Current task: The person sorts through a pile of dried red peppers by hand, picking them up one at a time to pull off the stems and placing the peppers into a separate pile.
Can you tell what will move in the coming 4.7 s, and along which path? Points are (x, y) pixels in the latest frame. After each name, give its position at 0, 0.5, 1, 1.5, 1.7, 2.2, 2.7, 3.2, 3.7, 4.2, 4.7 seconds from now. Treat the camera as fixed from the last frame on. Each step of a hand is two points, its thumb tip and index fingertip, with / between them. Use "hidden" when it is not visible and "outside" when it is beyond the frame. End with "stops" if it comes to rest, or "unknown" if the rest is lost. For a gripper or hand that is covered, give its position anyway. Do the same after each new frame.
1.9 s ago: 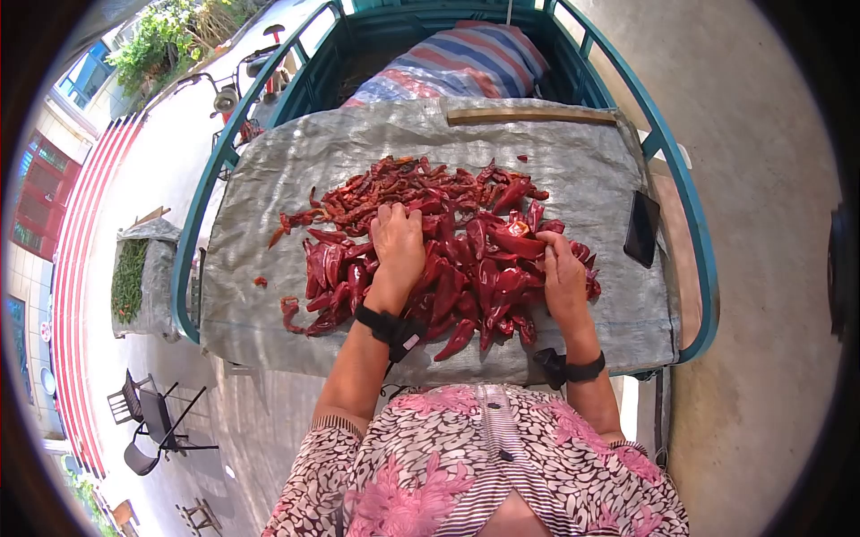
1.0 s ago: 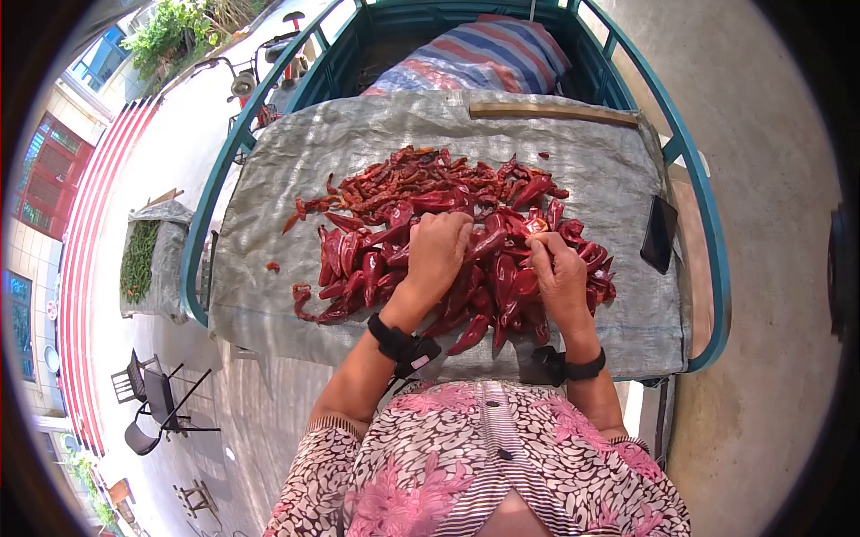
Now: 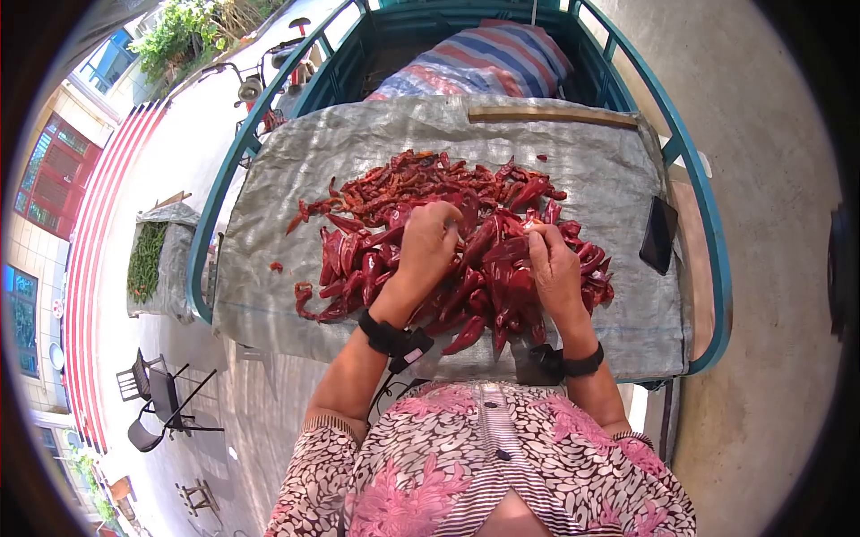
slender red dried pepper: hidden hidden hidden hidden hidden hidden hidden (449, 244) (472, 218) hidden hidden
slender red dried pepper: hidden hidden hidden hidden hidden hidden hidden hidden hidden (449, 258) (488, 221)
left hand: (453, 229)/(457, 217) (437, 209)/(435, 197) (504, 244)/(503, 222) (473, 223)/(472, 217) (467, 215)/(474, 211) (413, 227)/(410, 207) (450, 248)/(445, 236) (450, 267)/(449, 258) (415, 253)/(409, 236) (428, 270)/(431, 260) (413, 256)/(411, 232)
right hand: (531, 233)/(527, 234) (546, 241)/(552, 224) (503, 227)/(514, 215) (545, 227)/(563, 207) (536, 225)/(548, 206) (523, 230)/(518, 212) (525, 247)/(530, 221) (456, 257)/(462, 241) (485, 235)/(494, 215) (456, 255)/(465, 241) (491, 235)/(500, 215)

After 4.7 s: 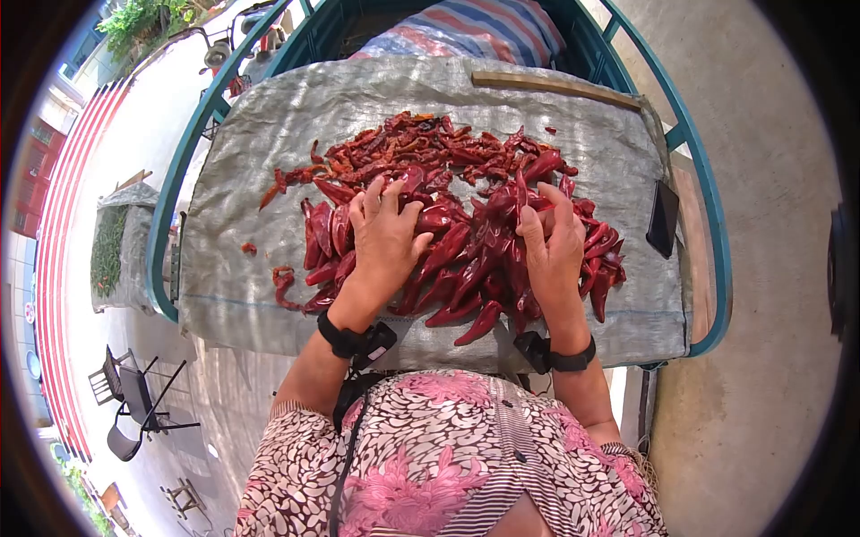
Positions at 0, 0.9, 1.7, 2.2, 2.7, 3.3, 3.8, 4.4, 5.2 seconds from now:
broad dark red dried pepper: (410, 180) (406, 182) (458, 220) (463, 206) hidden hidden hidden hidden hidden
wrinkled red dried pepper: hidden hidden hidden hidden (445, 207) (456, 207) (432, 226) stops
tapered red dried pepper: hidden hidden hidden hidden hidden hidden (401, 207) (472, 177) hidden
left hand: (420, 233)/(420, 205) (408, 198)/(396, 176) (461, 239)/(459, 198) (431, 191)/(412, 160) (434, 224)/(427, 203) (405, 241)/(397, 215) (400, 216)/(396, 209) (380, 224)/(374, 199) (397, 206)/(391, 199)
right hand: (524, 213)/(534, 190) (503, 194)/(510, 174) (484, 205)/(479, 202) (512, 200)/(516, 176) (472, 215)/(476, 195) (501, 193)/(511, 171) (485, 213)/(489, 186) (480, 201)/(491, 173) (451, 222)/(457, 187)

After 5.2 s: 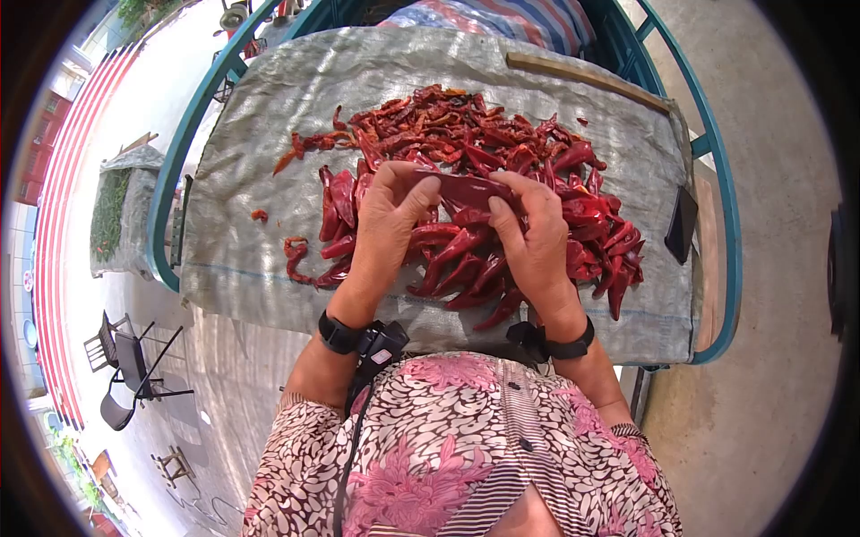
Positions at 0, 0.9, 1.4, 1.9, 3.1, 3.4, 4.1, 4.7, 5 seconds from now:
glossy maroon dried pepper: (464, 189) (506, 180) (506, 180) (506, 180) (506, 180) (506, 180) hidden hidden hidden
short red dried pepper: hidden (465, 207) (489, 145) (489, 145) (489, 145) (489, 145) hidden hidden hidden
tapered red dried pepper: hidden hidden hidden hidden hidden hidden (473, 247) (485, 159) (485, 159)
long red dried pepper: hidden hidden hidden hidden hidden hidden hidden (447, 229) (469, 243)
left hand: (434, 183)/(427, 175) (467, 222)/(466, 192) (443, 207)/(454, 191) (442, 197)/(448, 183) (429, 230)/(428, 209) (406, 213)/(405, 180) (453, 272)/(451, 243) (422, 244)/(416, 233) (435, 248)/(432, 234)
right hand: (490, 206)/(500, 170) (483, 214)/(486, 190) (520, 195)/(531, 164) (495, 205)/(505, 176) (489, 241)/(494, 221) (494, 253)/(495, 226) (513, 258)/(514, 246) (511, 248)/(512, 230) (488, 243)/(490, 222)

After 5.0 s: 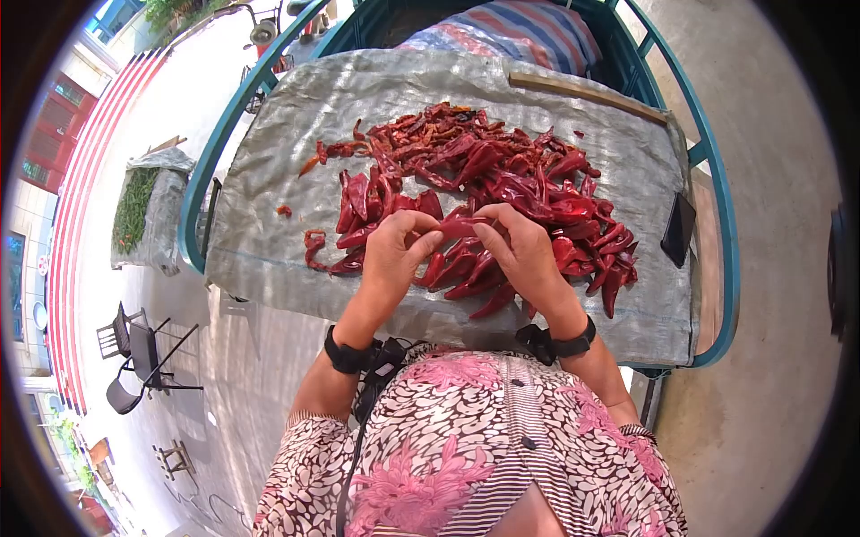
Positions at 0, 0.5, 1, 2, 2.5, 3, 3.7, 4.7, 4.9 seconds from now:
long red dried pepper: (460, 228) (462, 177) hidden hidden hidden hidden hidden hidden hidden
curved red dried pepper: hidden hidden hidden hidden (430, 230) (458, 217) (480, 198) (480, 198) hidden
broad red dried pepper: hidden hidden hidden hidden hidden hidden hidden (407, 206) (432, 214)
left hand: (433, 236)/(431, 225) (429, 212)/(430, 174) (446, 213)/(452, 175) (416, 228)/(412, 205) (428, 238)/(423, 221) (454, 224)/(453, 204) (430, 204)/(424, 182) (407, 223)/(392, 206) (430, 232)/(424, 209)
right hand: (476, 229)/(479, 212) (494, 209)/(501, 186) (471, 207)/(474, 199) (500, 194)/(505, 177) (505, 204)/(508, 183) (472, 218)/(476, 206) (495, 195)/(495, 179) (523, 178)/(532, 163) (484, 202)/(491, 182)

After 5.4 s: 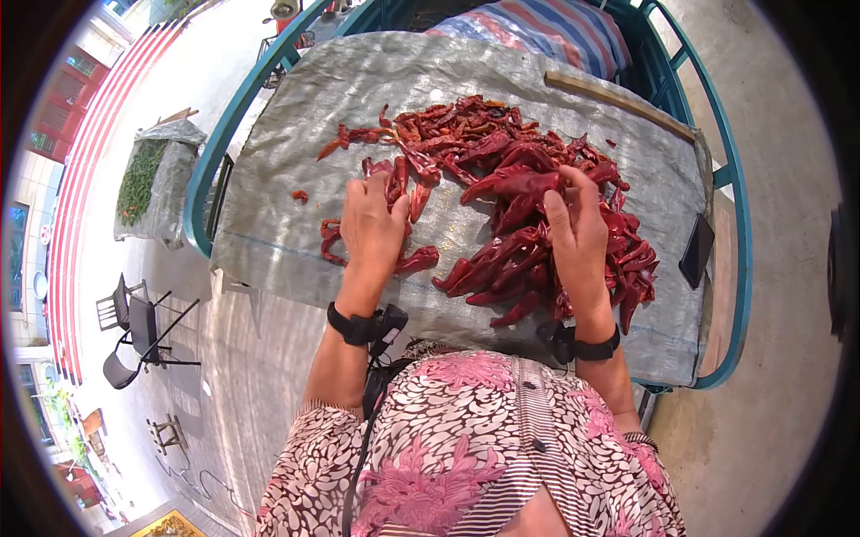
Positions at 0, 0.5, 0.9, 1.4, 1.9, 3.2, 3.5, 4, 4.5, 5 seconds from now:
tapered red dried pepper: (398, 180) (435, 184) (482, 255) (535, 206) hidden hidden hidden hidden hidden hidden
glossy red dried pepper: hidden hidden (383, 222) (388, 215) (440, 247) (450, 236) (450, 236) hidden hidden hidden
plump dark red dried pepper: hidden hidden hidden hidden (363, 212) (378, 199) (393, 200) (440, 235) (460, 190) (460, 190)
wrinkled dark red dried pepper: hidden hidden hidden hidden hidden (384, 262) (384, 262) (393, 253) (420, 248) (463, 192)
left hand: (407, 198)/(388, 178) (412, 202)/(407, 196) (458, 261)/(454, 256) (379, 229)/(376, 211) (422, 259)/(423, 248) (382, 210)/(374, 186) (391, 217)/(386, 191) (408, 255)/(411, 221) (413, 270)/(419, 237) (416, 269)/(409, 241)
right hand: (544, 198)/(558, 173) (514, 217)/(521, 192) (508, 239)/(494, 239) (572, 217)/(573, 192) (446, 253)/(448, 243) (496, 226)/(508, 201) (481, 238)/(486, 216) (448, 243)/(456, 219) (434, 252)/(441, 224) (486, 212)/(498, 190)

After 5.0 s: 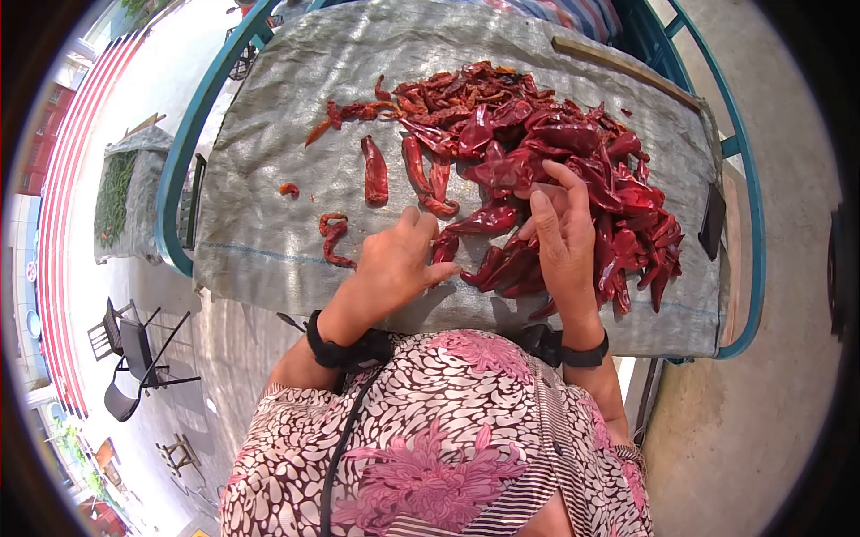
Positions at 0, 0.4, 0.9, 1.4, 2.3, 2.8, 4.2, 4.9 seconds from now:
small red dried pepper: (445, 248) (470, 235) (492, 213) hidden hidden hidden hidden hidden
thin curved orange-red pepper: (418, 175) (418, 175) (412, 154) (480, 206) (460, 212) (449, 215) hidden hidden
flat orange-red dried pepper: (374, 170) (374, 170) (374, 170) (374, 170) (473, 219) hidden (418, 159) (418, 159)
plump red dried pepper: hidden hidden hidden hidden hidden hidden (502, 218) (486, 213)
left hand: (443, 265)/(431, 233) (467, 251)/(455, 237) (426, 185)/(422, 171) (476, 247)/(472, 227) (473, 207)/(476, 201) (422, 158)/(433, 127) (483, 236)/(501, 197) (466, 235)/(488, 182)
right hand: (534, 195)/(542, 168) (479, 247)/(480, 226) (522, 208)/(536, 174) (493, 230)/(499, 200) (477, 248)/(479, 216) (526, 220)/(520, 196) (511, 230)/(522, 198) (506, 231)/(512, 185)

